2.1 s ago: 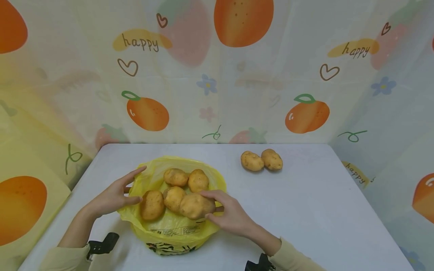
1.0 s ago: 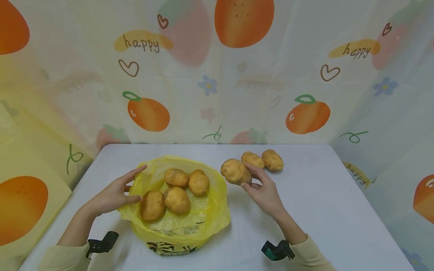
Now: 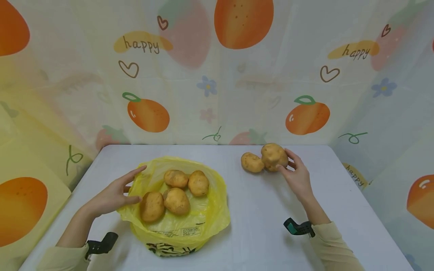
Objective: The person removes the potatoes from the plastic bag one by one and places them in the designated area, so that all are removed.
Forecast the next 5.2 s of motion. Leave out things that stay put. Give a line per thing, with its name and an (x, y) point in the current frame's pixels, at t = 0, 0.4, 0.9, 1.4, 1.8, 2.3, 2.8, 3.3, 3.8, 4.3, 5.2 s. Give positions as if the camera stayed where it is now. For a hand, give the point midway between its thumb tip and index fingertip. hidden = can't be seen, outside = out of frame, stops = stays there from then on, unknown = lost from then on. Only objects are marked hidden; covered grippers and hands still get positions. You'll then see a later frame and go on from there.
yellow-brown potato: (274, 156) (284, 153) (292, 154) (294, 158) (293, 160) stops
right hand: (276, 157) (285, 155) (292, 156) (295, 160) (294, 162) (292, 162) (293, 163) (292, 162) (292, 161) (291, 159) (266, 152)

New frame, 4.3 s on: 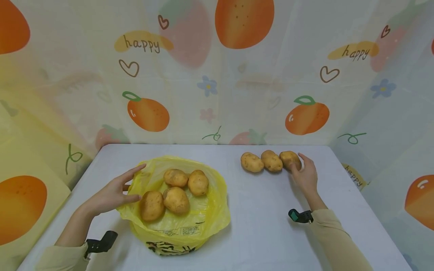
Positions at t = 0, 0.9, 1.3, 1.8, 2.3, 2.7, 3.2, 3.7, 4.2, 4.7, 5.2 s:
right hand: (290, 159) (266, 151) (250, 155) (228, 160) (210, 166) (200, 171) (197, 172) (196, 173) (196, 174) stops

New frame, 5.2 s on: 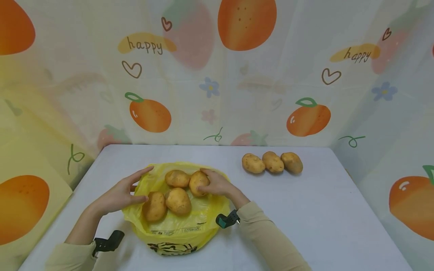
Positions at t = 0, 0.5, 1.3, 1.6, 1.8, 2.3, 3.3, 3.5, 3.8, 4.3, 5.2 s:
yellow-brown potato: (199, 184) (199, 184) (200, 179) (201, 176) (203, 174) (210, 176) (242, 177) (246, 178) (251, 181) (254, 184) (256, 185)
right hand: (195, 177) (196, 178) (197, 174) (199, 172) (201, 171) (208, 172) (240, 175) (244, 176) (248, 178) (252, 180) (254, 182)

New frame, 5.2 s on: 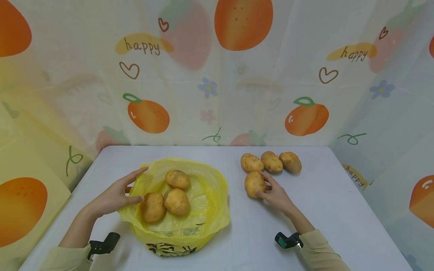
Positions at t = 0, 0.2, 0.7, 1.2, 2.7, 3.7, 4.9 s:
right hand: (253, 181) (253, 181) (254, 181) (254, 181) (259, 176) (232, 175) (188, 178)

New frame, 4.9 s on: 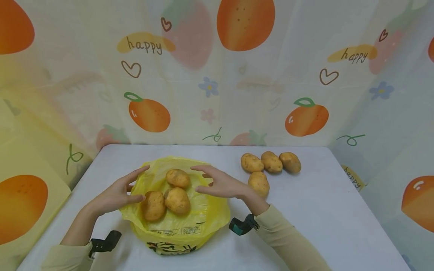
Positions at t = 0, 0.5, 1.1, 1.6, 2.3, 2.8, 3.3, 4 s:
yellow-brown potato: (178, 201) (178, 201) (178, 201) (178, 201) (177, 202) (179, 201) (180, 199) (185, 194)
right hand: (189, 177) (180, 179) (177, 188) (174, 194) (171, 197) (173, 197) (174, 195) (179, 191)

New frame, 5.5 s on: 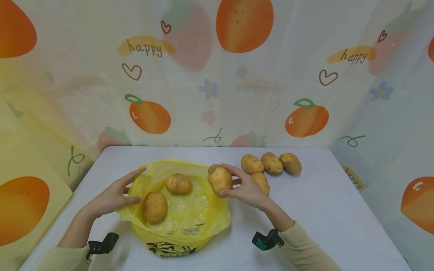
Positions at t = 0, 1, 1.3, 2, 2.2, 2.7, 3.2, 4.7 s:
yellow-brown potato: (220, 181) (251, 178) (258, 178) (274, 178) (278, 178) (281, 181) (280, 185) (279, 186)
right hand: (217, 178) (248, 175) (255, 175) (271, 174) (274, 174) (278, 177) (276, 181) (274, 180)

